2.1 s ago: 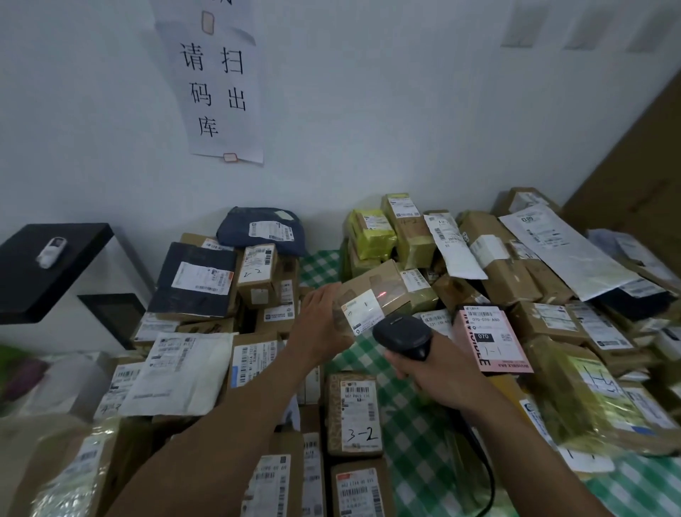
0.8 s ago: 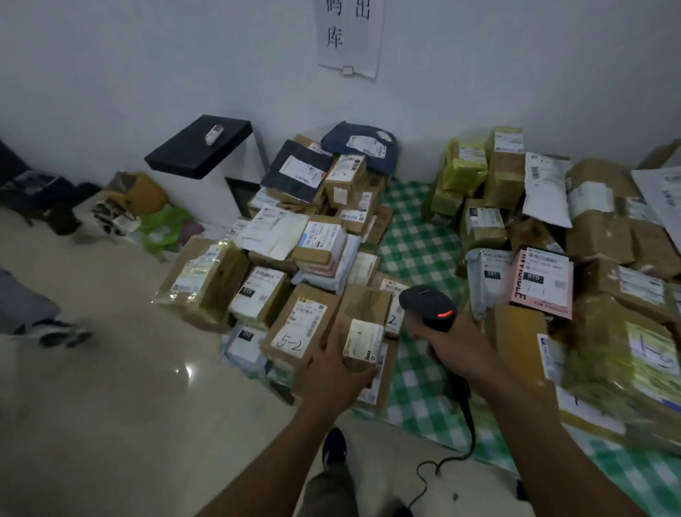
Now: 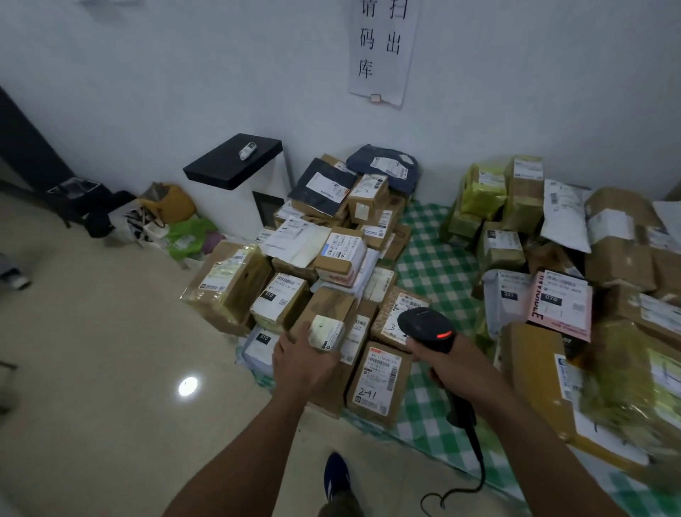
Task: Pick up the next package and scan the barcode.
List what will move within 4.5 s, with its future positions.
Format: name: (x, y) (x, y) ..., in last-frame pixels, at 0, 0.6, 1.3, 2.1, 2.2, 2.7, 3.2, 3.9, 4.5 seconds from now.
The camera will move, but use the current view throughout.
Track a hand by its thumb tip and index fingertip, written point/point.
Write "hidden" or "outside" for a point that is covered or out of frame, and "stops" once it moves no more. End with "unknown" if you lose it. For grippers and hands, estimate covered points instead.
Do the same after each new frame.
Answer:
black handheld barcode scanner: (429, 333) (578, 388) (625, 416) (592, 343) (580, 339) (536, 336) (522, 340) (487, 374) (513, 388)
orange-brown oblong box: (538, 375) (538, 375) (523, 353) (491, 287) (479, 280) (451, 279) (442, 283) (369, 350) (355, 360)
left hand: (343, 343)/(306, 323) (520, 374)/(489, 347) (540, 374)/(520, 358) (494, 305)/(488, 270) (485, 290)/(480, 261) (473, 278)/(454, 258) (452, 287)/(442, 267) (383, 380)/(368, 349) (399, 381)/(390, 344)
right hand: (407, 340)/(412, 351) (543, 385)/(545, 389) (588, 402)/(600, 400) (560, 356)/(568, 338) (551, 354)/(560, 329) (514, 356)/(518, 320) (503, 364)/(503, 325) (466, 390)/(470, 372) (487, 396)/(494, 383)

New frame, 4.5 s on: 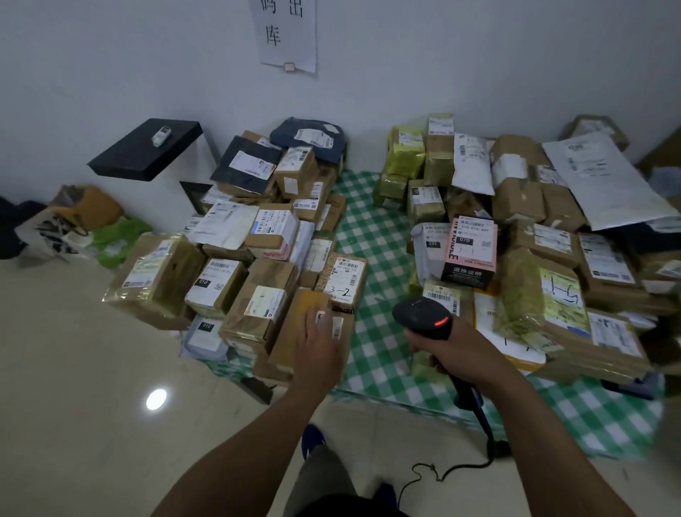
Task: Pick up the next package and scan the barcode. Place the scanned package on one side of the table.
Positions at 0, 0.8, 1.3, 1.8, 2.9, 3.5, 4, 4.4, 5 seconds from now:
black handheld barcode scanner: (425, 320) (507, 340) (459, 311) (438, 299) (396, 210) (400, 197) (422, 203) (444, 190) (434, 136)
small taped box with barcode label: (445, 301) (468, 321) (417, 304) (396, 280) (345, 200) (353, 219) (356, 224) (356, 232) (356, 232)
left hand: (339, 339)/(327, 307) (435, 341)/(426, 323) (414, 330)/(395, 292) (397, 307)/(379, 270) (346, 224)/(338, 208) (355, 232)/(343, 214) (370, 240)/(357, 220) (397, 227)/(385, 219) (402, 136)/(397, 137)
right hand: (404, 331)/(410, 319) (481, 340)/(491, 330) (436, 320)/(442, 301) (416, 308)/(415, 297) (381, 217)/(384, 213) (386, 201)/(391, 196) (408, 206)/(408, 206) (427, 193)/(428, 194) (418, 137)/(420, 141)

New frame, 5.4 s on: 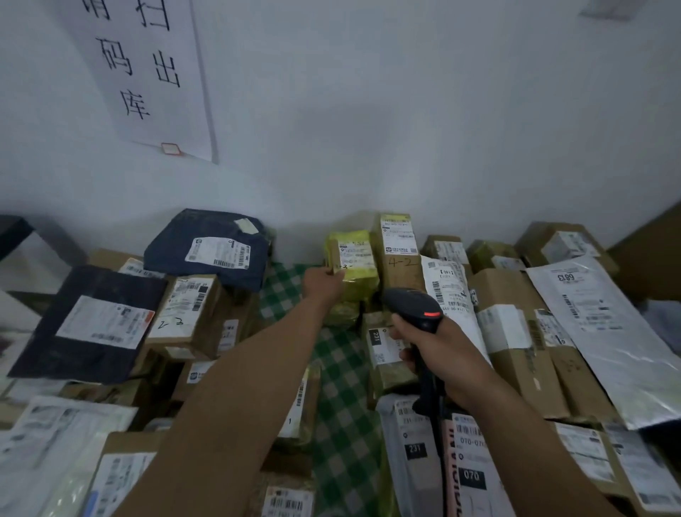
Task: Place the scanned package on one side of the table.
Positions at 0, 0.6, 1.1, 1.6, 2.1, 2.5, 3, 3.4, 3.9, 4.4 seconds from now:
black handheld barcode scanner: (414, 312) (420, 343) (417, 409) (396, 437) (392, 429) (381, 314) (346, 288) (342, 287) (346, 290) (360, 298)
bright yellow taped parcel: (352, 264) (336, 322) (303, 355) (287, 335) (286, 338) (243, 265) (297, 261) (294, 282) (282, 272) (277, 274)
small pale yellow taped box: (343, 311) (343, 311) (343, 311) (343, 311) (343, 311) (343, 311) (343, 311) (343, 311) (343, 311) (341, 283)
left hand: (343, 274)/(337, 274) (312, 374)/(306, 360) (329, 397)/(305, 373) (312, 364)/(281, 334) (313, 361)/(278, 332) (262, 292)/(244, 275) (302, 279)/(285, 267) (289, 304)/(280, 274) (303, 308)/(299, 280) (339, 296)/(329, 296)
right hand: (392, 315)/(394, 310) (389, 345)/(397, 320) (379, 425)/(390, 382) (364, 462)/(363, 442) (360, 453)/(358, 436) (353, 323)/(355, 318) (327, 295)/(329, 293) (326, 291)/(327, 293) (331, 295)/(332, 296) (345, 302)/(345, 301)

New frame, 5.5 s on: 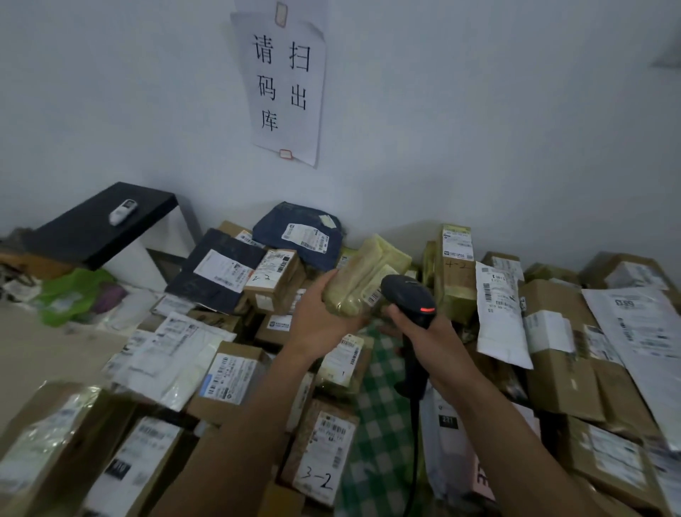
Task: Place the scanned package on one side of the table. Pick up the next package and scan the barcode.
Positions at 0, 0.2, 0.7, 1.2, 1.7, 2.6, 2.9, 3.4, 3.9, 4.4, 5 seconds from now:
black handheld barcode scanner: (410, 302) (406, 317) (392, 329) (409, 320) (409, 291) (410, 283) (422, 284) (431, 292) (431, 289) (417, 347) (409, 372)
small pale yellow taped box: (365, 276) (355, 272) (346, 277) (341, 277) (356, 266) (355, 250) stops
green taped box marked 5-2: hidden hidden (398, 282) (398, 282) (398, 282) (398, 282) (398, 282) (397, 288) (378, 271) (352, 319) (353, 332)
left hand: (373, 321)/(352, 280) (354, 313)/(341, 267) (344, 313)/(335, 267) (351, 307)/(333, 280) (364, 287)/(347, 273) (360, 281)/(366, 262) (375, 289)/(383, 266) (387, 300)/(378, 297) (383, 307)/(353, 285) (358, 355)/(334, 329) (358, 366)/(335, 342)
right hand: (389, 307)/(390, 294) (386, 323)/(387, 319) (370, 340)/(376, 330) (392, 323)/(395, 319) (392, 293)/(393, 293) (395, 284)/(394, 288) (408, 284)/(407, 286) (416, 291)/(415, 293) (413, 284)/(419, 285) (395, 349)/(403, 331) (385, 381)/(384, 388)

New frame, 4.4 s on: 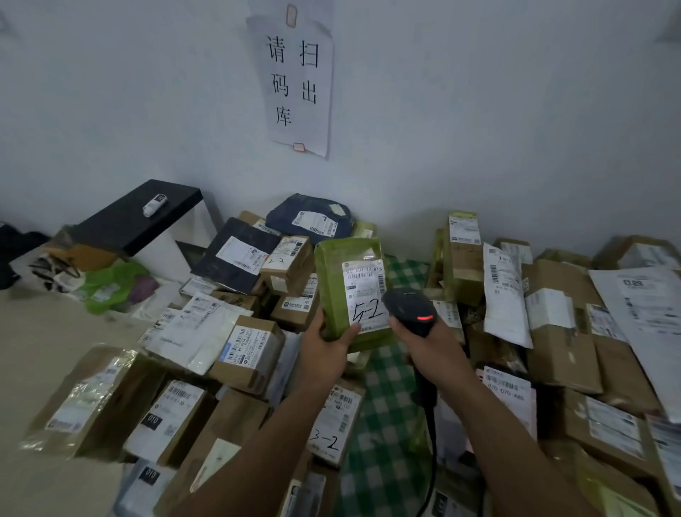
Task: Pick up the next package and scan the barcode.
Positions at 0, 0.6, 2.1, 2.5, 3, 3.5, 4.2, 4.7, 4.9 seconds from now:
black handheld barcode scanner: (411, 313) (400, 332) (421, 338) (439, 348) (456, 355) (488, 367) (481, 360) (466, 363) (472, 368)
green taped box marked 5-2: (355, 293) (357, 305) (337, 314) (331, 321) stops
taped tan box with 231 label: (445, 316) (445, 316) (445, 316) (445, 316) (445, 316) (441, 316) (408, 315) (419, 341) (411, 332)
left hand: (359, 325)/(338, 302) (360, 335)/(340, 315) (357, 341)/(337, 313) (377, 351)/(383, 335) (393, 360)/(387, 362) (449, 329)/(440, 324) (401, 323)/(398, 311) (409, 363)/(390, 337) (400, 354)/(385, 328)
right hand: (390, 314)/(399, 300) (379, 339)/(378, 346) (404, 338)/(405, 335) (419, 346)/(420, 345) (438, 353)/(437, 350) (467, 364)/(466, 360) (460, 358)/(460, 356) (443, 360)/(448, 349) (448, 363)/(452, 356)

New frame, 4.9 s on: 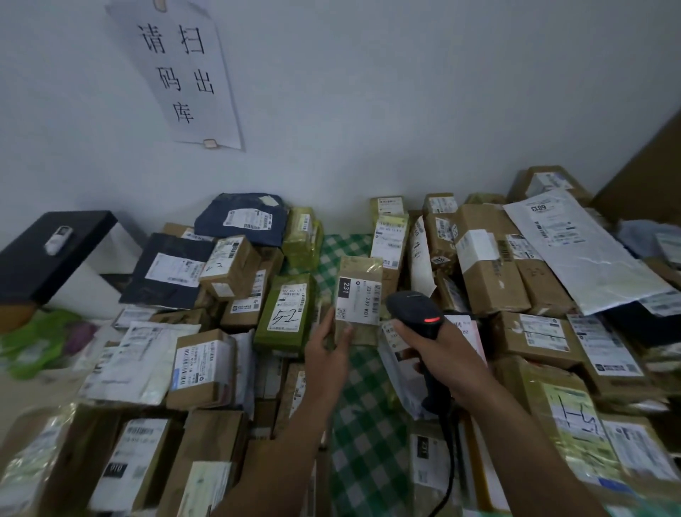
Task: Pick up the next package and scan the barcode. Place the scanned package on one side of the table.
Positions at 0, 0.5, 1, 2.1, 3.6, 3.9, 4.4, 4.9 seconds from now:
black handheld barcode scanner: (416, 317) (410, 329) (404, 333) (355, 296) (396, 256) (394, 252) (352, 259) (249, 296)
taped tan box with 231 label: (358, 300) (354, 284) (343, 286) (267, 292) (264, 297) stops
long brown box marked 4-2: (388, 254) (388, 254) (388, 254) (388, 254) (355, 254) (353, 255) (305, 223) (181, 279)
left hand: (354, 324)/(335, 303) (327, 291)/(332, 267) (317, 294)/(321, 270) (285, 311)/(263, 293) (362, 286)/(350, 265) (360, 289)/(344, 267) (315, 268)/(301, 245) (173, 319)/(160, 304)
right hand: (394, 318)/(397, 311) (390, 346)/(394, 328) (385, 349)/(386, 333) (338, 304)/(340, 298) (378, 261)/(376, 261) (375, 259)/(374, 263) (335, 265)/(332, 261) (230, 309)/(229, 301)

